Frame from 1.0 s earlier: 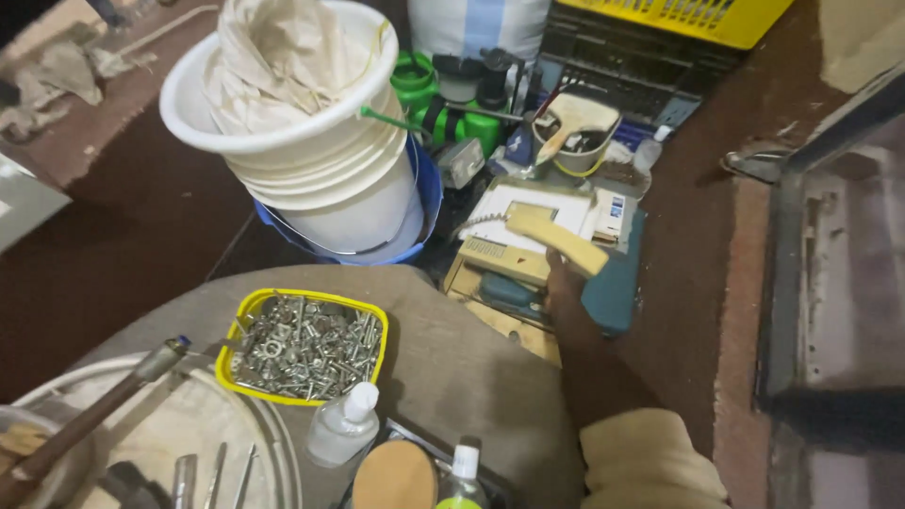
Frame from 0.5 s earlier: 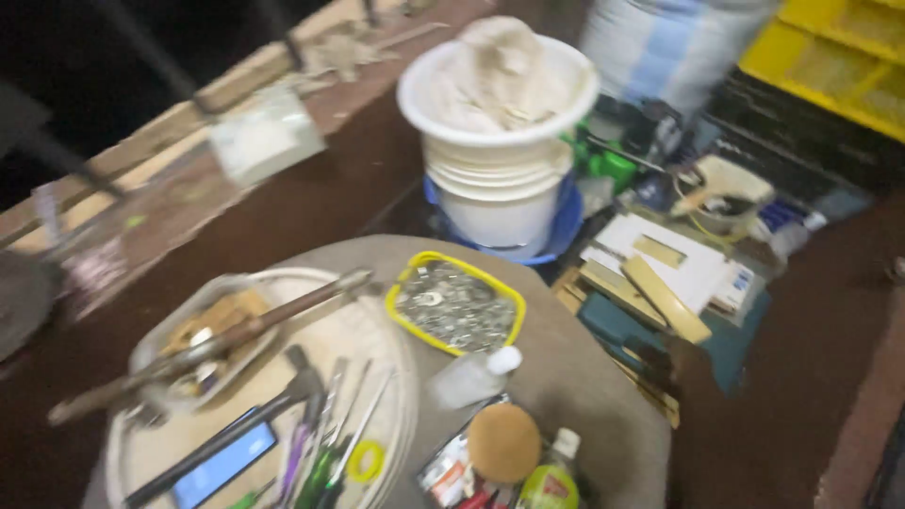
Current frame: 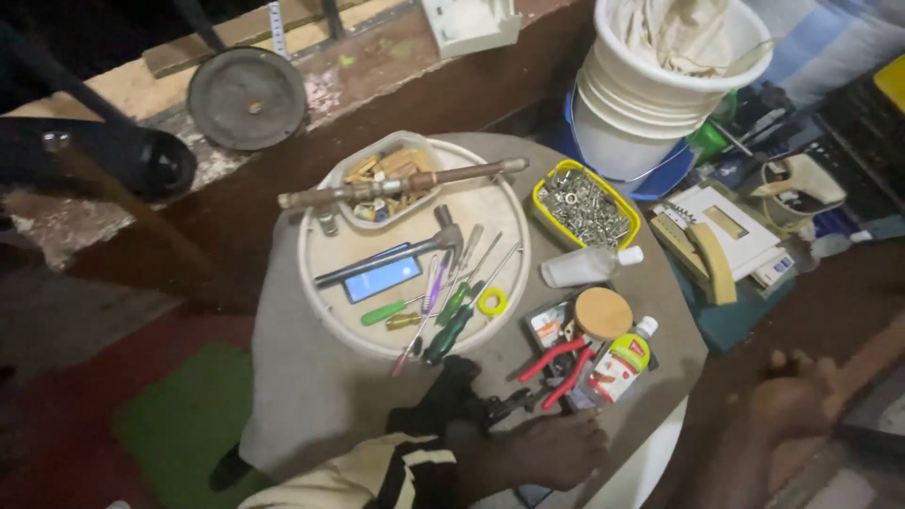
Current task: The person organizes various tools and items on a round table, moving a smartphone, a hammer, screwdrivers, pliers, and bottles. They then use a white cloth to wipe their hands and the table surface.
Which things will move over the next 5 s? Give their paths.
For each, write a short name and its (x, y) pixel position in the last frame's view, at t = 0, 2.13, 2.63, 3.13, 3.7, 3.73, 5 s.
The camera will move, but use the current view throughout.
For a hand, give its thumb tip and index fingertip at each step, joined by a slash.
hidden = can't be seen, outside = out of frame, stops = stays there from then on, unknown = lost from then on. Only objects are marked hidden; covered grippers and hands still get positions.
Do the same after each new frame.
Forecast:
white plastic housing: (471, 20) (471, 20) (482, 9) (536, 35) (714, 289) (715, 291) (792, 291)
left hand: (593, 464)/(595, 456) (431, 136)/(429, 105) (469, 33)/(463, 34) (501, 85)/(503, 45) (647, 345)/(669, 322) (644, 354)/(661, 326) (634, 366)/(657, 341)

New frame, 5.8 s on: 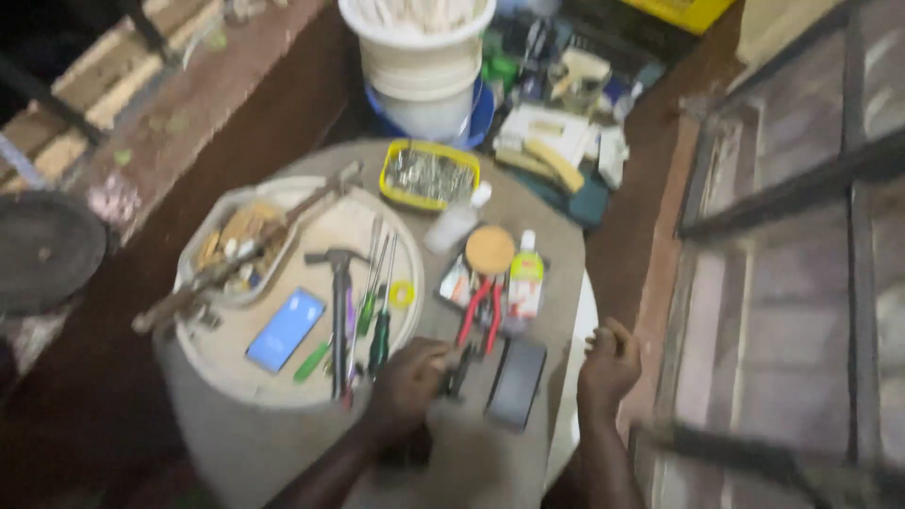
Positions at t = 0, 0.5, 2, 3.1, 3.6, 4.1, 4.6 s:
grey tablecloth: (403, 346) (403, 346) (403, 346) (389, 359) (395, 367) (427, 361) (427, 361)
left hand: (434, 364)/(451, 350) (291, 485)/(309, 467) (219, 486)/outside (200, 489)/(198, 495) (198, 499)/outside (234, 481)/(232, 493) (245, 420)/(238, 418)
right hand: (605, 333)/(606, 323) (506, 419)/(511, 403) (562, 255)/(576, 269) (582, 296)/(585, 313) (590, 310)/(603, 315) (545, 465)/(553, 454) (437, 508)/(438, 492)

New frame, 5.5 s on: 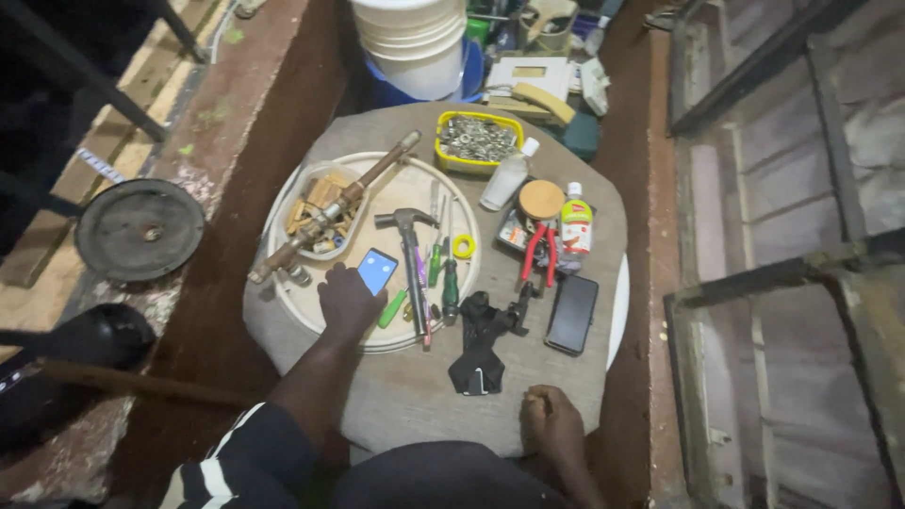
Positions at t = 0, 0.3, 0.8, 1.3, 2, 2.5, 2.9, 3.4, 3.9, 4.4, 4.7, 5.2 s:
smartphone with lit blue screen: (372, 274) (370, 276) (481, 360) (560, 341) (574, 331) stops
left hand: (387, 290)/(356, 283) (385, 293)/(350, 279) (472, 389)/(464, 338) (507, 373)/(514, 325) (424, 388)/(430, 362) (413, 405)/(417, 384) (406, 419)/(397, 407) (404, 433)/(400, 402) (402, 420)/(398, 392) (396, 422)/(393, 393) (390, 428)/(387, 393) (354, 378)/(356, 359)
right hand: (535, 402)/(529, 395) (529, 411)/(522, 404) (536, 355)/(514, 354) (592, 363)/(588, 356) (540, 377)/(534, 381) (498, 360)/(496, 353) (592, 363)/(605, 355) (566, 350)/(585, 346) (596, 357)/(585, 354) (574, 338)/(591, 349) (576, 336)/(586, 350) (502, 396)/(501, 400)

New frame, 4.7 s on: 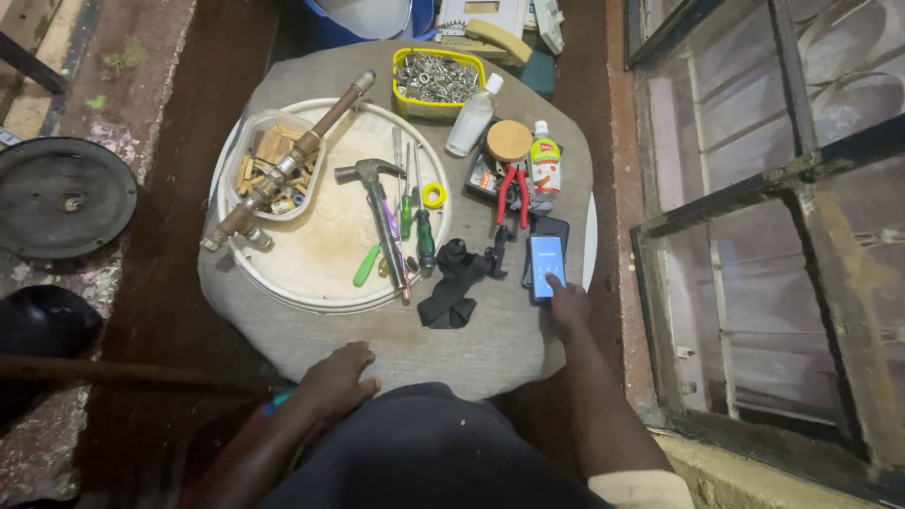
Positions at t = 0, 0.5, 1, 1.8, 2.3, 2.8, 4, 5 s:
smartphone with lit blue screen: (547, 267) (547, 267) (547, 267) (547, 267) (548, 267) (537, 294) (509, 319) (509, 319)
phone in black flip case: (550, 230) (550, 230) (550, 230) (550, 230) (550, 230) (550, 230) (561, 244) (542, 258)
left hand: (377, 383)/(370, 351) (335, 338)/(333, 320) (288, 334)/(294, 314) (343, 325)/(346, 310) (342, 333)/(340, 321) (351, 335)/(350, 319) (375, 344)/(369, 331) (384, 380)/(373, 370)
right hand: (551, 274)/(560, 287) (486, 338)/(485, 343) (450, 331)/(459, 340) (476, 323)/(477, 326) (527, 292)/(569, 278) (517, 314)/(545, 311) (555, 276)/(564, 276) (543, 244)/(566, 227)

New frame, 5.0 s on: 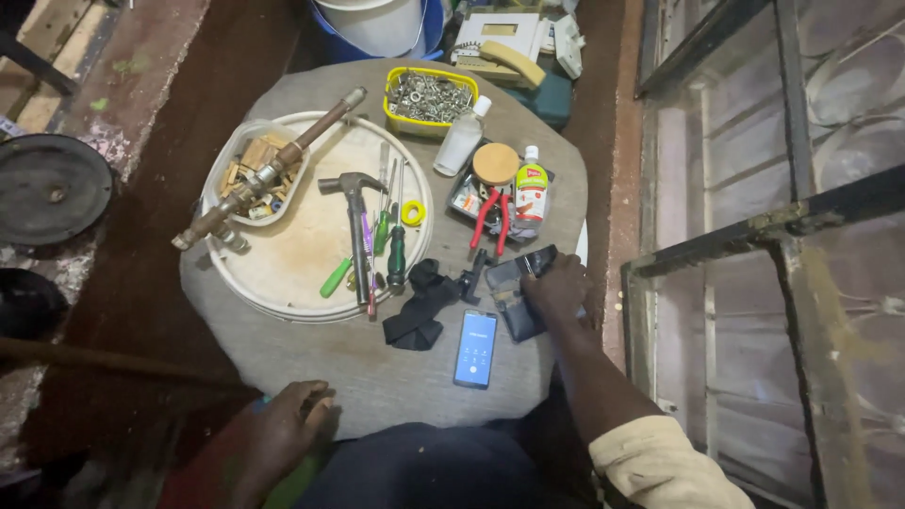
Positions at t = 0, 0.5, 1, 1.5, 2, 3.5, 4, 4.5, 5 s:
brown pipe with metal fittings: (273, 168) (273, 168) (273, 168) (273, 168) (262, 173) (307, 194) stops
claw hammer: (356, 230) (356, 230) (356, 230) (356, 230) (356, 230) (356, 230) (340, 223) (350, 225) (334, 217)
left hand: (330, 401)/(325, 388) (361, 383)/(354, 372) (349, 371)/(346, 361) (295, 311)/(304, 312) (215, 254)/(213, 229) (347, 272)/(336, 278) (355, 256)/(335, 255) (351, 261)/(344, 265) (330, 276)/(332, 275)
right hand: (526, 275)/(554, 260) (525, 274)/(555, 260) (540, 265)/(542, 260) (514, 285)/(507, 285) (400, 335)/(401, 333) (350, 316)/(347, 318) (407, 336)/(410, 330) (396, 355)/(398, 356) (378, 314)/(375, 317)

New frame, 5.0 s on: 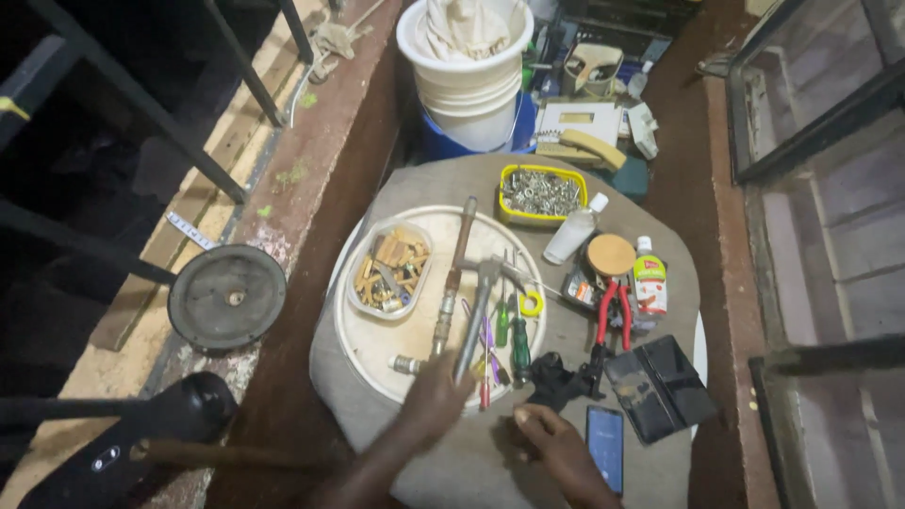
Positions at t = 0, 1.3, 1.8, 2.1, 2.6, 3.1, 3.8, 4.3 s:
brown pipe with metal fittings: (451, 290) (451, 290) (451, 290) (451, 290) (450, 297) (435, 316) (430, 326) (413, 335)
claw hammer: (477, 314) (557, 409) (546, 408) (539, 408) (527, 406) (527, 431) (524, 414) (448, 362)
clear tub of wooden pegs: (389, 270) (402, 230) (447, 178) stops
left hand: (475, 374)/(471, 370) (373, 262)/(371, 262) (415, 169)/(409, 172) (422, 182)/(419, 182) (459, 311)/(449, 317) (442, 323)/(437, 337) (441, 331)/(434, 351) (416, 355)/(407, 346)
right hand: (520, 413)/(509, 414) (545, 426)/(537, 422) unknown

